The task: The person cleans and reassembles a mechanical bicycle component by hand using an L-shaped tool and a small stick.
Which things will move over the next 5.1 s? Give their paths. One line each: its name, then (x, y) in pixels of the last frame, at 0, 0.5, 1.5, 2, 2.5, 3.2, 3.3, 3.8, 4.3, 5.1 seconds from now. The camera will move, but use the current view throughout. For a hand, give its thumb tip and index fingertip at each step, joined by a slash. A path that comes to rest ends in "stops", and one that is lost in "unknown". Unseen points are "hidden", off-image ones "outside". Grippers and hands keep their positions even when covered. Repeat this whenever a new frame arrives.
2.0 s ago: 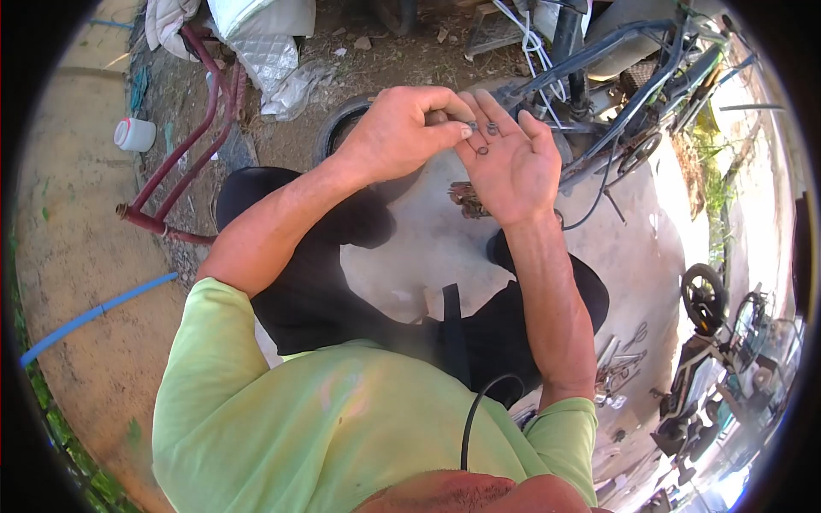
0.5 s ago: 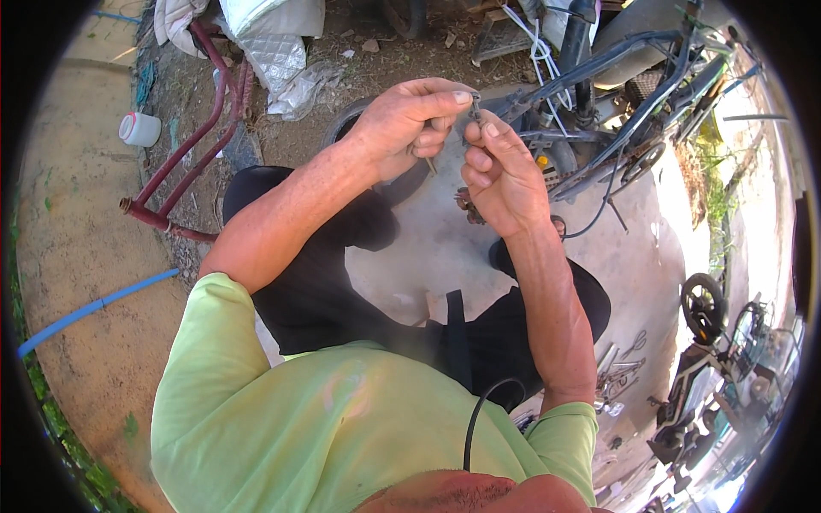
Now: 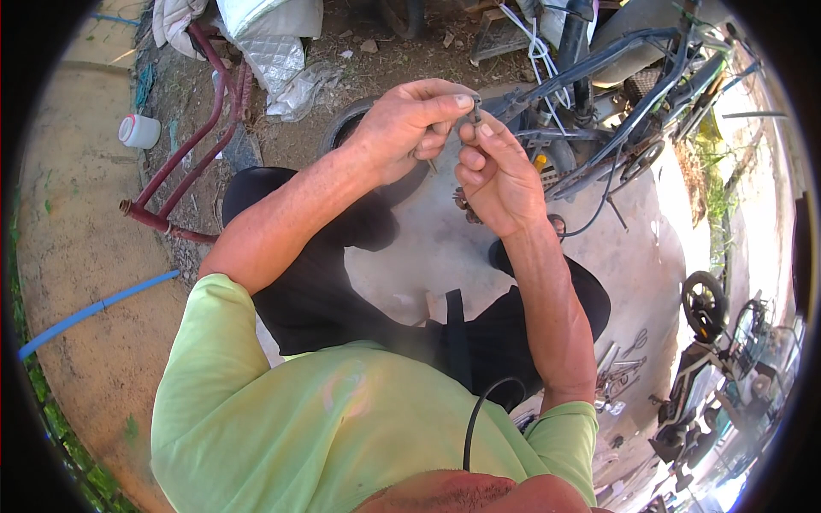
small metal bolt: (476, 113) (482, 120) (478, 131) (478, 143) (481, 139) (491, 114) hidden hidden hidden (502, 84)
left hand: (464, 99)/(474, 101) (474, 118)/(478, 113) (467, 132)/(472, 118) (466, 146)/(472, 131) (468, 136)/(468, 132) (483, 108)/(480, 108) (493, 94)/(486, 90) (511, 83)/(499, 75) (513, 84)/(500, 75) (500, 86)/(515, 81)
right hand: (487, 127)/(475, 112) (493, 128)/(483, 118) (498, 148)/(478, 123) (480, 155)/(467, 125) (481, 149)/(477, 132) (477, 153)/(491, 121) (483, 150)/(497, 120) (490, 158)/(499, 133) (490, 164)/(496, 139) unknown

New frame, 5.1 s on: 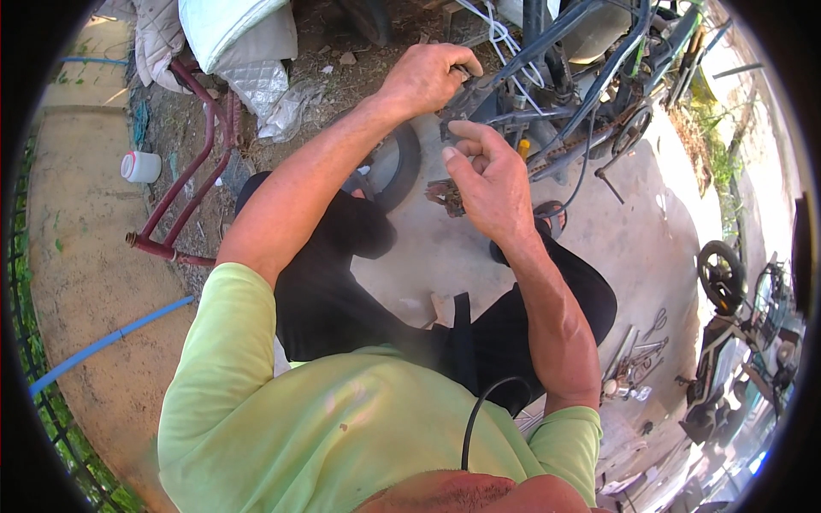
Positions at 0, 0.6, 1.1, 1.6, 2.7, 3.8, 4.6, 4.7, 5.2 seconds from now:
left hand: (459, 76)/(475, 68) (461, 78)/(474, 63) (456, 79)/(472, 49) (458, 67)/(452, 59) (467, 72)/(461, 66) (467, 70)/(459, 66) (476, 119)/(484, 110) (474, 107)/(478, 99) (447, 93)/(445, 80)

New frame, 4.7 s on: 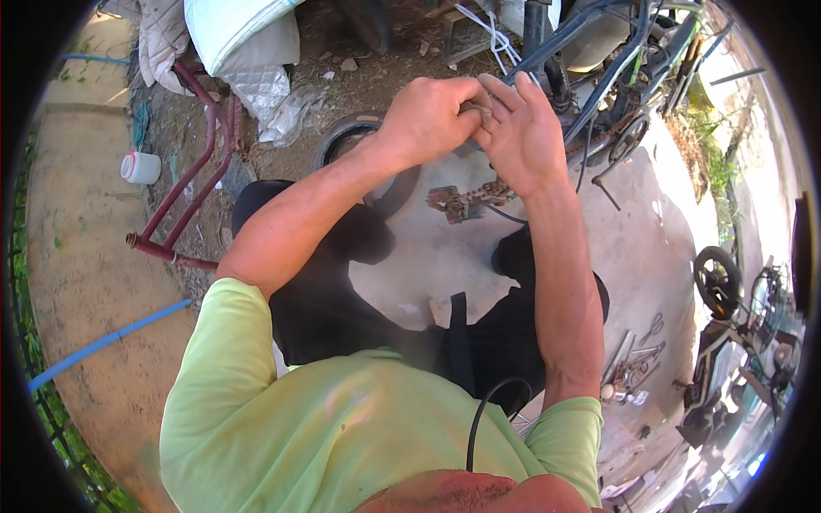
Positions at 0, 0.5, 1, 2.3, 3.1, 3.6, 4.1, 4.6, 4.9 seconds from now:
left hand: (476, 117)/(480, 108) (450, 102)/(448, 90) (434, 120)/(429, 109) (439, 119)/(432, 109) (435, 122)/(429, 108) (439, 119)/(429, 110) (438, 110)/(418, 120) (434, 104)/(422, 126) (434, 102)/(424, 124)
right hand: (520, 77)/(475, 80) (479, 98)/(469, 98) (454, 129)/(458, 119) (451, 130)/(453, 121) (451, 130)/(453, 122) (452, 130)/(453, 122) (451, 130)/(454, 121) (446, 125)/(450, 113) (441, 124)/(447, 112)

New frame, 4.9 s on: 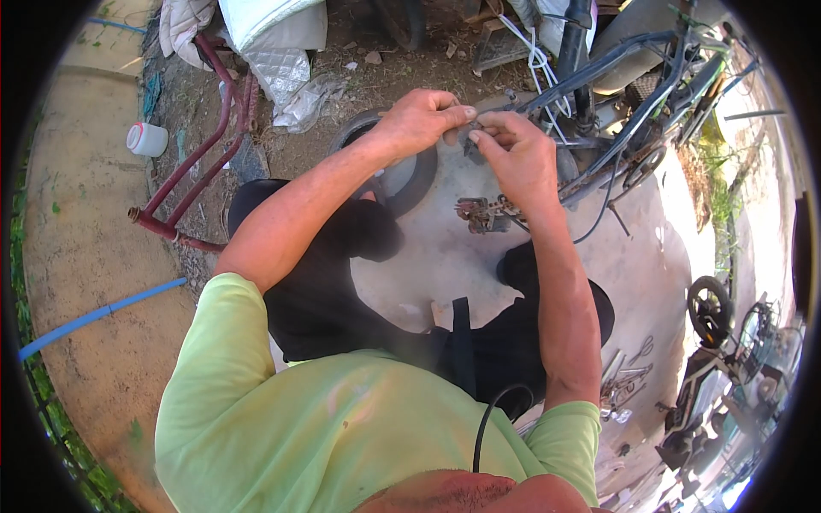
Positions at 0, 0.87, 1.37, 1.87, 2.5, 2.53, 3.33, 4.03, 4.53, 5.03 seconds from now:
left hand: (473, 112)/(459, 132) (469, 110)/(464, 122) (471, 121)/(464, 128) (475, 127)/(465, 124) (471, 135)/(476, 123) (471, 135)/(476, 124) (473, 137)/(475, 124) (471, 127)/(461, 117) stops
right hand: (479, 136)/(485, 124) (490, 139)/(492, 125) (500, 140)/(503, 130) (496, 143)/(501, 133) (478, 136)/(489, 133) stops

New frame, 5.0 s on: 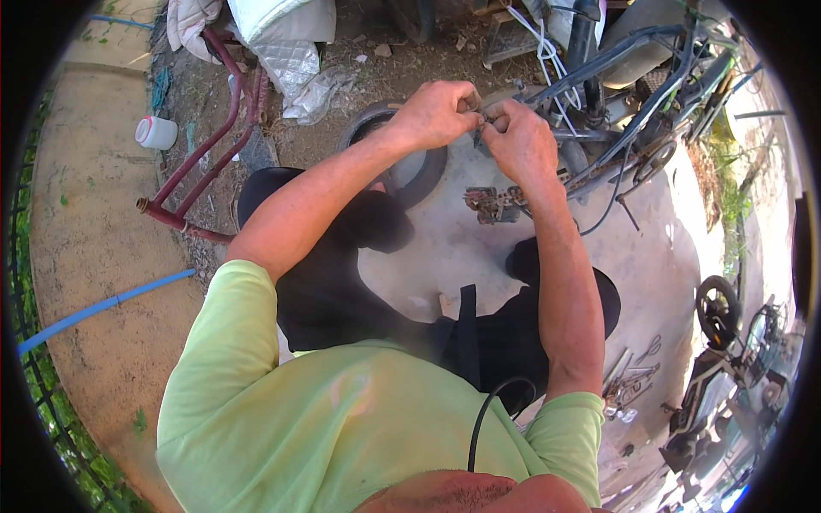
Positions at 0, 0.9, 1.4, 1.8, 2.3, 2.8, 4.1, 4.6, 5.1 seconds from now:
L-shaped metal hex key: hidden hidden hidden hidden (616, 151) (567, 126) (648, 148) (634, 133) (641, 144)
left hand: (483, 118)/(472, 112) (480, 118)/(476, 109) (475, 60)/(487, 81) (485, 74)/(501, 92) (453, 77)/(467, 85) (535, 125)/(548, 74) (435, 70)/(433, 54) (452, 141)/(444, 125) (495, 150)/(483, 141)
right hand: (488, 127)/(495, 120) (494, 139)/(499, 124) (510, 113)/(514, 104) (459, 142)/(450, 130) (600, 137)/(580, 124) (536, 126)/(527, 116) (681, 156)/(666, 154) (668, 140)/(653, 144) (674, 153)/(662, 158)

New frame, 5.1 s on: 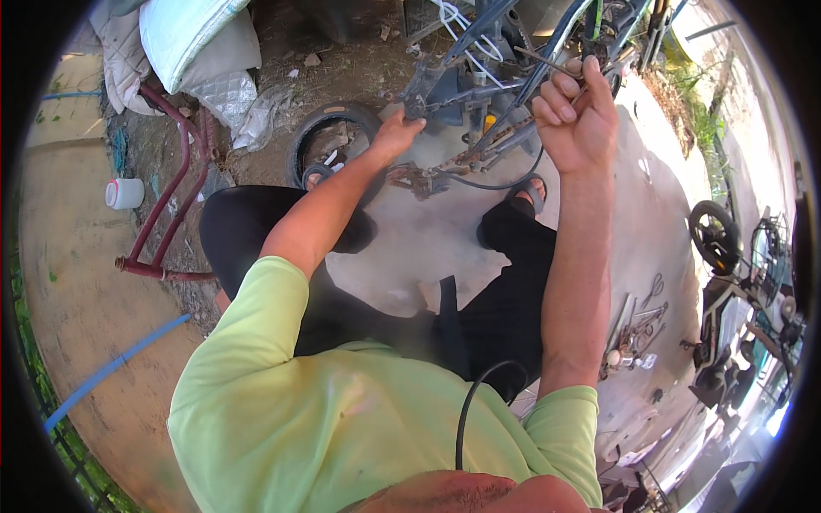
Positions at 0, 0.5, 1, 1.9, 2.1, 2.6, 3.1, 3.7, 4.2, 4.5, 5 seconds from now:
L-shaped metal hex key: (552, 65) (551, 59) (528, 88) (447, 80) (460, 97) (502, 84) (411, 111) (411, 110) (403, 117) (408, 117) (421, 127)
dark grey metal brake caliper: (413, 112) (398, 111) (305, 71) (348, 163) (327, 213) (219, 203) (317, 146) (365, 176) (392, 176) (392, 173) (398, 170)
small thin stick: hidden hidden hidden hidden hidden hidden hidden hidden hidden (369, 156) (353, 122)
left hand: (427, 125)/(415, 120) (399, 112)/(389, 115) (306, 58)/(314, 69) (371, 134)/(382, 133) (358, 182)/(368, 175) (264, 167)/(277, 160) (342, 160)/(349, 122) (379, 204)/(391, 137) (362, 160)/(375, 127) (354, 162)/(364, 145) (324, 147)/(340, 142)
right hand: (593, 63)/(579, 72) (592, 58)/(574, 63) (547, 52)/(528, 67) (423, 85)/(427, 98) (477, 63)/(474, 73) (512, 73)/(511, 83) (406, 118)/(395, 127) (430, 107)/(395, 133) (450, 119)/(404, 157) (457, 117)/(393, 137) (467, 125)/(387, 108)

